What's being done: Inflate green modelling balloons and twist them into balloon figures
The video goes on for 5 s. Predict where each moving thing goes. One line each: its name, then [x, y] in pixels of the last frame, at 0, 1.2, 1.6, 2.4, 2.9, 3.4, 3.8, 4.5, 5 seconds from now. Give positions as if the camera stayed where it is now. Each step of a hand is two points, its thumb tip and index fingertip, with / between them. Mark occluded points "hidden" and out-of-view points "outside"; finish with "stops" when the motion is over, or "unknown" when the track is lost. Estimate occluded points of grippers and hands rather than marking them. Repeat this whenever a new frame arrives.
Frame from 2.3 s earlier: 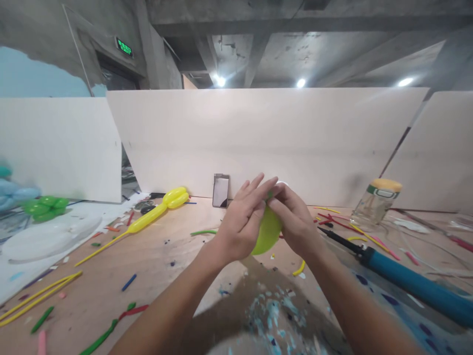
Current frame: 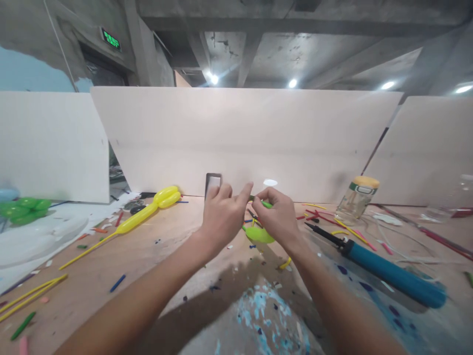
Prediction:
light green modelling balloon: [260, 234] [270, 281] [266, 281] [273, 208] [258, 210] [262, 213] [259, 218] [262, 205] [253, 213]
left hand: [244, 204]/[252, 186] [252, 200]/[257, 196] [252, 199]/[255, 197] [257, 201]/[251, 184] [238, 226]/[234, 217] [246, 223]/[249, 216] [244, 226]/[244, 218] [239, 216]/[235, 208] [251, 224]/[247, 213]
right hand: [257, 199]/[258, 204] [256, 208]/[262, 209] [258, 200]/[266, 208] [309, 164]/[306, 172] [287, 177]/[289, 187] [300, 186]/[304, 196] [290, 184]/[292, 193] [307, 183]/[310, 191] [279, 195]/[281, 198]

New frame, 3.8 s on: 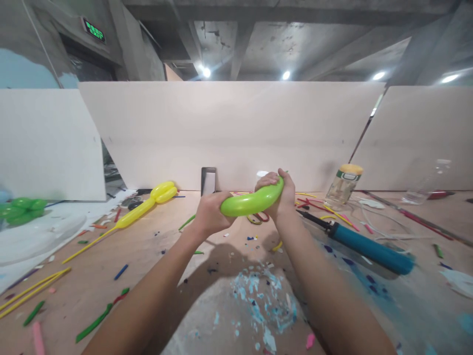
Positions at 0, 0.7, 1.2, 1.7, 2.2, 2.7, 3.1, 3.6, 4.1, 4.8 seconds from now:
light green modelling balloon: [250, 204] [252, 193] [245, 201] [253, 199] [241, 205] [245, 214] [232, 197] [231, 198] [232, 198] [233, 193]
left hand: [236, 212]/[236, 205] [231, 203]/[228, 196] [242, 209]/[238, 199] [245, 217]/[241, 199] [233, 210]/[241, 200] [236, 212]/[242, 206] [241, 210]/[234, 191] [237, 206]/[234, 192] [241, 207]/[237, 191] [238, 203]/[232, 186]
right hand: [277, 171]/[280, 180] [293, 171]/[296, 178] [270, 184]/[271, 186] [286, 170]/[284, 177] [258, 178]/[261, 184] [249, 181]/[250, 189] [255, 177]/[251, 180] [249, 200]/[244, 186] [248, 198]/[245, 188] [251, 177]/[251, 187]

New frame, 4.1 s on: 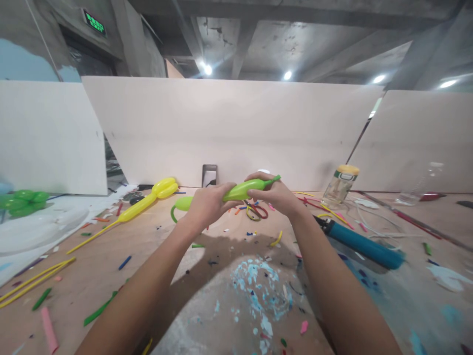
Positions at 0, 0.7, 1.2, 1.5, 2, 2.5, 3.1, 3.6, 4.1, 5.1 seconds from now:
light green modelling balloon: [234, 193] [235, 188] [240, 191] [241, 192] [237, 203] [239, 208] [238, 206] [239, 219] [204, 177] [197, 177]
left hand: [242, 203]/[238, 187] [240, 198]/[234, 182] [238, 199]/[235, 195] [239, 199]/[241, 198] [241, 206]/[237, 202] [242, 211]/[248, 205] [243, 194]/[248, 201] [247, 210]/[253, 200] [225, 173]/[226, 175] unknown
right hand: [249, 193]/[246, 184] [253, 173]/[252, 184] [249, 177]/[251, 186] [249, 181]/[253, 188] [249, 190]/[253, 183] [257, 190]/[250, 173] [256, 177]/[256, 171] [259, 168]/[267, 172] [244, 175]/[257, 185] [228, 204]/[220, 196]

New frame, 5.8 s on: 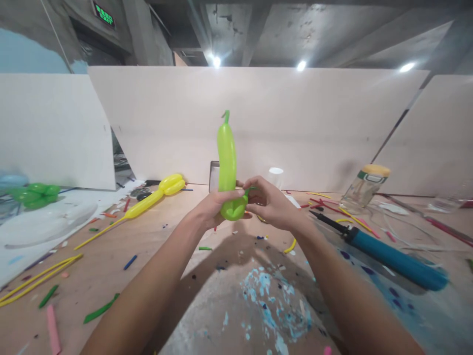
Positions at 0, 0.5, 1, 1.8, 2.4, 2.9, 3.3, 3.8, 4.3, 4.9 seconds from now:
light green modelling balloon: [228, 176] [233, 181] [258, 177] [276, 196] [255, 181] [270, 174] [272, 175] [273, 175] [269, 174] [269, 167]
left hand: [246, 195]/[247, 189] [252, 207]/[253, 201] [247, 212]/[249, 214] [266, 237]/[271, 246] [254, 218]/[256, 217] [250, 195]/[263, 194] [247, 193]/[249, 190] [252, 202]/[241, 171] [252, 200]/[241, 172] [249, 185]/[251, 187]
right hand: [246, 207]/[245, 192] [249, 208]/[249, 193] [238, 202]/[239, 202] [264, 228]/[250, 216] [244, 195]/[243, 193] [254, 181]/[253, 185] [258, 183]/[251, 184] [266, 186]/[258, 180] [257, 200]/[252, 186] [252, 192]/[249, 190]

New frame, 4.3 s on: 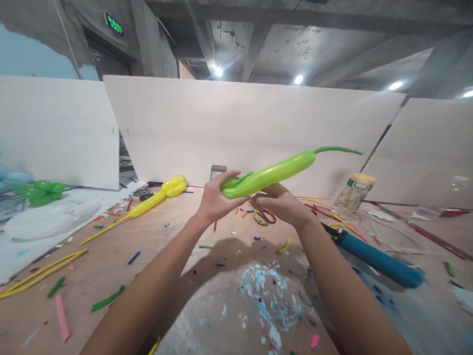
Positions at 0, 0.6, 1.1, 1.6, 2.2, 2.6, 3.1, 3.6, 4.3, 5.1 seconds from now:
light green modelling balloon: [266, 177] [266, 170] [249, 204] [251, 208] [240, 230] [232, 233] [230, 220] [245, 181] [238, 198] [225, 214]
left hand: [250, 199]/[241, 174] [248, 186]/[249, 188] [241, 195]/[242, 200] [244, 195]/[246, 197] [244, 187]/[235, 166] [244, 179]/[238, 172] [245, 181]/[248, 182] [252, 187]/[250, 176] [237, 175]/[249, 188] [248, 197]/[250, 205]
right hand: [254, 199]/[250, 187] [251, 192]/[248, 191] [241, 205]/[234, 204] [248, 193]/[243, 194] [247, 185]/[249, 193] [248, 183]/[248, 188] [250, 184]/[248, 187] [254, 187]/[251, 186] [249, 184]/[248, 183] [250, 191]/[249, 195]

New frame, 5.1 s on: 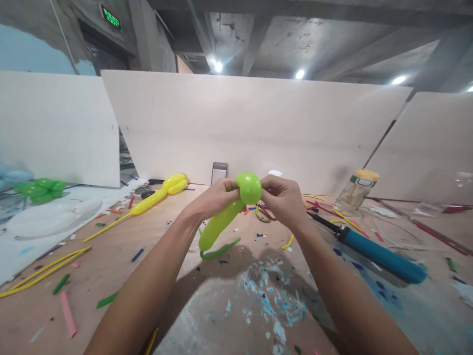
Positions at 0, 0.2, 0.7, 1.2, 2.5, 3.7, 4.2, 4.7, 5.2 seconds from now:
light green modelling balloon: [229, 212] [232, 204] [244, 199] [239, 202] [238, 207] [225, 219] [251, 190] [251, 188] [252, 185]
left hand: [253, 194]/[254, 202] [243, 186]/[249, 186] [249, 176]/[255, 180] [250, 178]/[250, 179] [250, 182]/[252, 186] [248, 207]/[251, 210] [248, 191]/[248, 189] [246, 185]/[251, 185] [246, 184]/[255, 180]
right hand: [255, 189]/[253, 192] [253, 194]/[247, 181] [264, 175]/[257, 180] [250, 187]/[256, 185] [253, 191]/[252, 187] [252, 202]/[253, 205] [251, 200]/[252, 194] [262, 184]/[258, 189] [267, 179]/[256, 181]

